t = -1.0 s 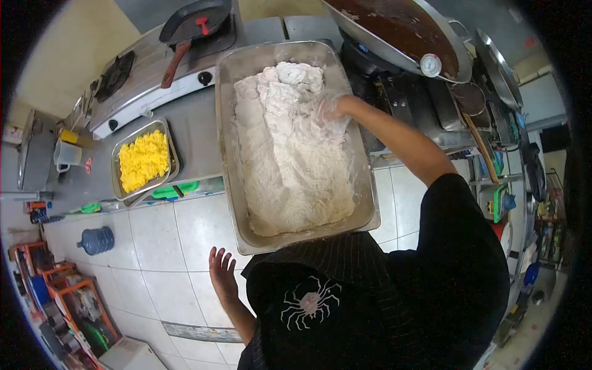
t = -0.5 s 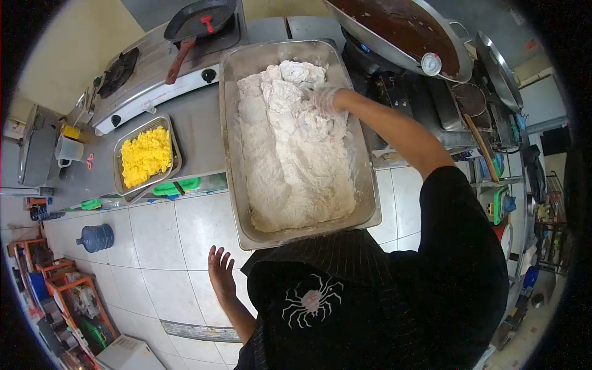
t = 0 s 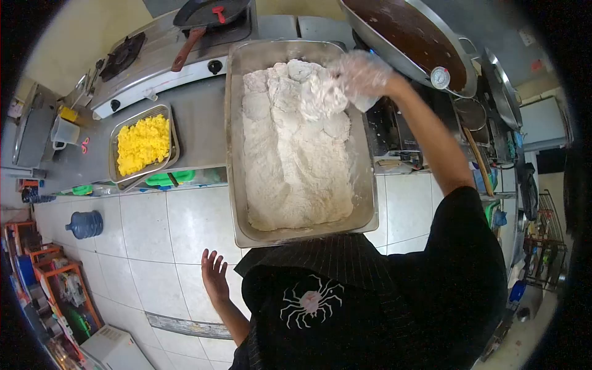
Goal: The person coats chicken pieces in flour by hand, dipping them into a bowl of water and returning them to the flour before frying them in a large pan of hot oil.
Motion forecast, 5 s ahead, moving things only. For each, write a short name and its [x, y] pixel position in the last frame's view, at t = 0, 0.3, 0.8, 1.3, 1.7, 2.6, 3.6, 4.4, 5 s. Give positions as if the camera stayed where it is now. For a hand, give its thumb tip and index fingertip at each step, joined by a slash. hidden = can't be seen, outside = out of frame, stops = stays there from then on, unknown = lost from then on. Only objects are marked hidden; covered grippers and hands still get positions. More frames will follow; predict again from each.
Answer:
flour-coated chicken piece: [323, 95] [362, 4] [411, 12] [425, 33] hidden hidden hidden hidden hidden
flour-coated chicken piece: [337, 128] [337, 128] [337, 128] [337, 128] [337, 128] [317, 120] [319, 128] [315, 156] [311, 129]
left hand: [205, 257]/[208, 248] [208, 252]/[211, 241] [235, 271]/[225, 256] [229, 271]/[221, 258] [210, 247]/[213, 239] [220, 268]/[222, 262] [222, 268]/[225, 264] [229, 271]/[231, 267] [227, 266]/[230, 261]
right hand: [343, 87]/[334, 75] [412, 7]/outside [426, 15]/[421, 15] [430, 25]/[435, 27] [376, 12]/[372, 7] [346, 113]/[340, 112] [329, 114]/[326, 111] [312, 135]/[314, 131] [329, 120]/[325, 117]

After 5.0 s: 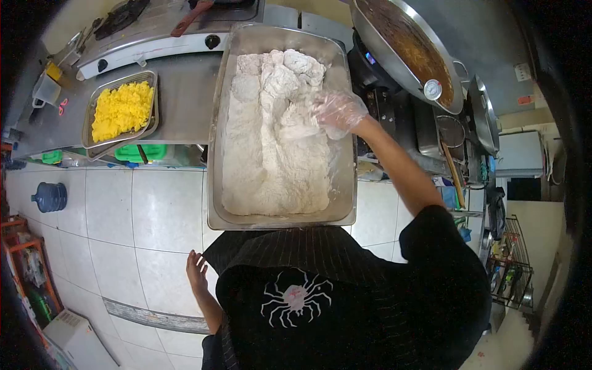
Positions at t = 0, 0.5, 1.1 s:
flour-coated chicken piece: [302, 116] [380, 32] [407, 18]
left hand: [192, 251]/[194, 247] [202, 258]/[206, 255] [210, 267]/[212, 265]
right hand: [322, 110]/[318, 106] [426, 18]/[415, 1] [413, 25]/[408, 21]

